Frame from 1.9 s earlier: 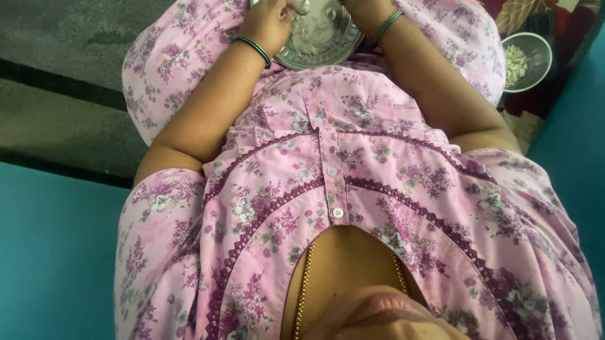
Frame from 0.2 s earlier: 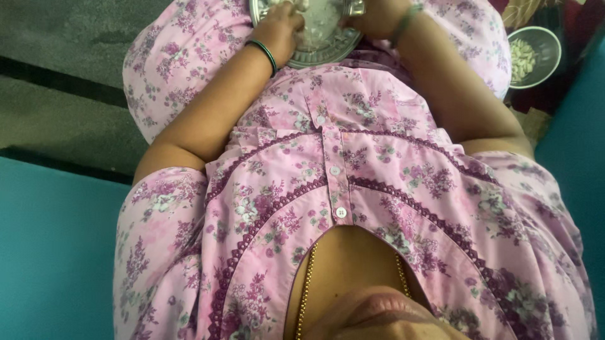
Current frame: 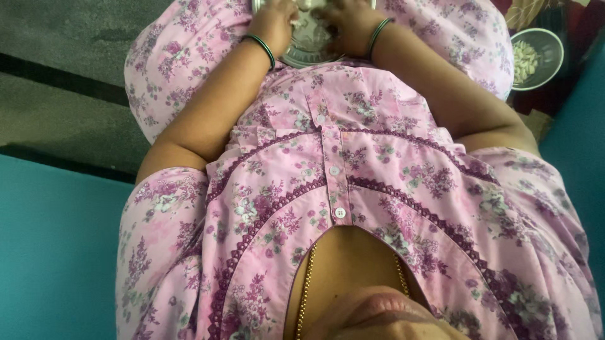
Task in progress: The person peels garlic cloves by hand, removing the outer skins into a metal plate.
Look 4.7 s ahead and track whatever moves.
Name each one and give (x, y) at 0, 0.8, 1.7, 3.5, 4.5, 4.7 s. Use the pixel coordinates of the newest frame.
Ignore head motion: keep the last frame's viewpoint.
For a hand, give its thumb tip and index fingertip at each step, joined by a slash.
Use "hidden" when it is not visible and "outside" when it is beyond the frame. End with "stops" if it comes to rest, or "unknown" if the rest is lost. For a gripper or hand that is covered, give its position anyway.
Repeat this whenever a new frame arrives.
white garlic piece: (302, 5) hidden (308, 32) hidden hidden hidden
right hand: (325, 49)/(318, 13) (343, 34)/(336, 34) (325, 47)/(313, 45) (328, 30)/(317, 30) (338, 16)/(326, 3) (344, 6)/outside

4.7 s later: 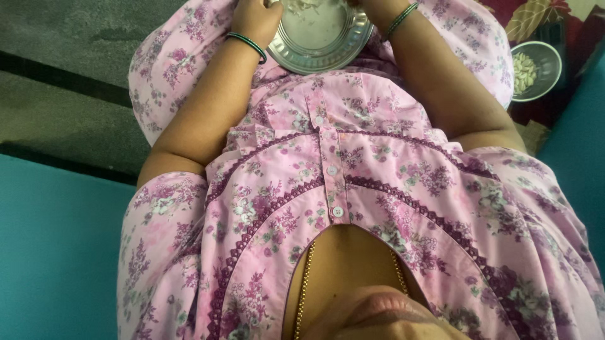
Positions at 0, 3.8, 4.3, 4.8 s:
right hand: (342, 10)/outside (323, 50)/(318, 33) (346, 23)/(339, 20) (344, 5)/(344, 6)

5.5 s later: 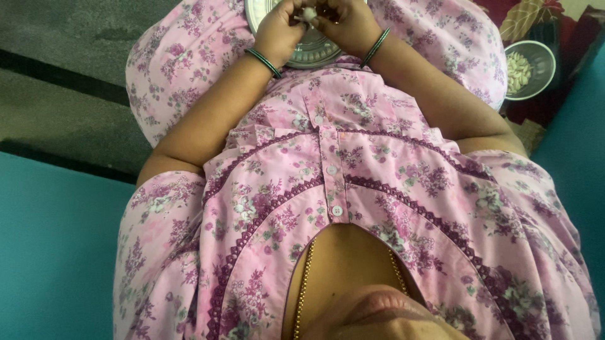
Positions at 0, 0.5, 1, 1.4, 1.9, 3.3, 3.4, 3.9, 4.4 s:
left hand: (306, 24)/(312, 6) (315, 14)/(325, 7) (313, 16)/(322, 8) (316, 18)/(327, 6) (316, 13)/(326, 1) (313, 23)/outside (313, 26)/outside (312, 25)/outside (312, 18)/outside
right hand: (312, 21)/(311, 10) (317, 21)/(311, 7) (309, 26)/(304, 11) (313, 26)/(307, 13) (315, 19)/outside (309, 22)/(301, 14) (309, 20)/(300, 15) (308, 13)/(303, 5) (310, 17)/(300, 6)

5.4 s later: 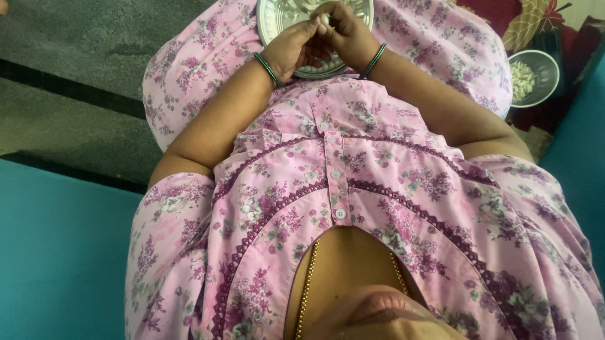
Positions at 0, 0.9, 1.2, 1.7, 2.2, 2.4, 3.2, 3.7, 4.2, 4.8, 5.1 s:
white garlic piece: (323, 21) (320, 20) (321, 22) (315, 19) (315, 26) (316, 24) (320, 28) (305, 23) (301, 24) (319, 35) (319, 36)
left hand: (315, 19)/(327, 35) (314, 28)/(320, 26) (317, 26)/(321, 17) (322, 31)/(316, 23) (318, 27)/(317, 23) (316, 26)/(319, 26) (319, 30)/(318, 35) (306, 23)/(306, 23) (303, 21)/(303, 20) (322, 47)/(318, 41) (318, 49)/(316, 41)
right hand: (318, 26)/(315, 17) (323, 12)/(317, 17) (326, 13)/(319, 21) (320, 27)/(319, 28) (325, 24)/(327, 21) (329, 21)/(333, 19) (327, 21)/(327, 28) (328, 23)/(328, 33) (335, 22)/(331, 26) (320, 36)/(318, 30) (317, 39)/(327, 30)

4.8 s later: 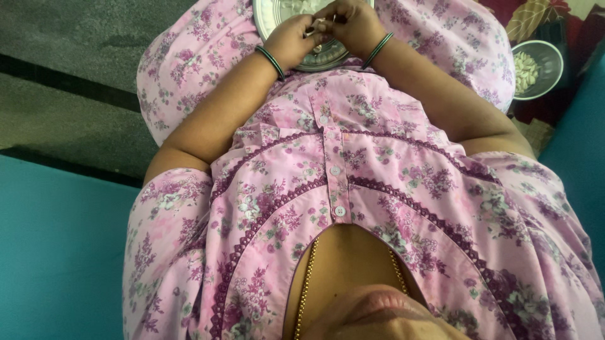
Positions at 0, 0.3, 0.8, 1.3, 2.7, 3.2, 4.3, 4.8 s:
white garlic piece: (319, 23) (318, 24) (317, 25) (316, 27) (306, 8) (314, 9) (319, 11) (314, 15)
left hand: (321, 36)/(317, 29) (317, 37)/(315, 29) (320, 38)/(313, 36) (323, 28)/(322, 40) (302, 18)/(299, 10) (309, 22)/(312, 7) (317, 13)/(322, 15) (317, 17)/(315, 20)
right hand: (319, 24)/(317, 18) (316, 27)/(327, 17) (317, 34)/(327, 29) (324, 25)/(329, 26) (338, 9)/(342, 8) (328, 17)/(326, 6) (320, 18)/(319, 12) (316, 22)/(317, 15)

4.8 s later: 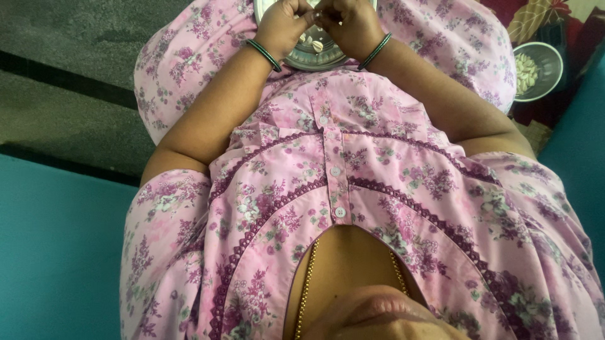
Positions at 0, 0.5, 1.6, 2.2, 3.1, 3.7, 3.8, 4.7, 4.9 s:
right hand: (317, 20)/(318, 13) (328, 6)/(328, 7) (325, 11)/(328, 9) (322, 18)/(325, 11) (323, 28)/(326, 22) (323, 15)/(325, 13) (321, 11)/(322, 9) (327, 5)/(318, 8) (320, 14)/(316, 11)

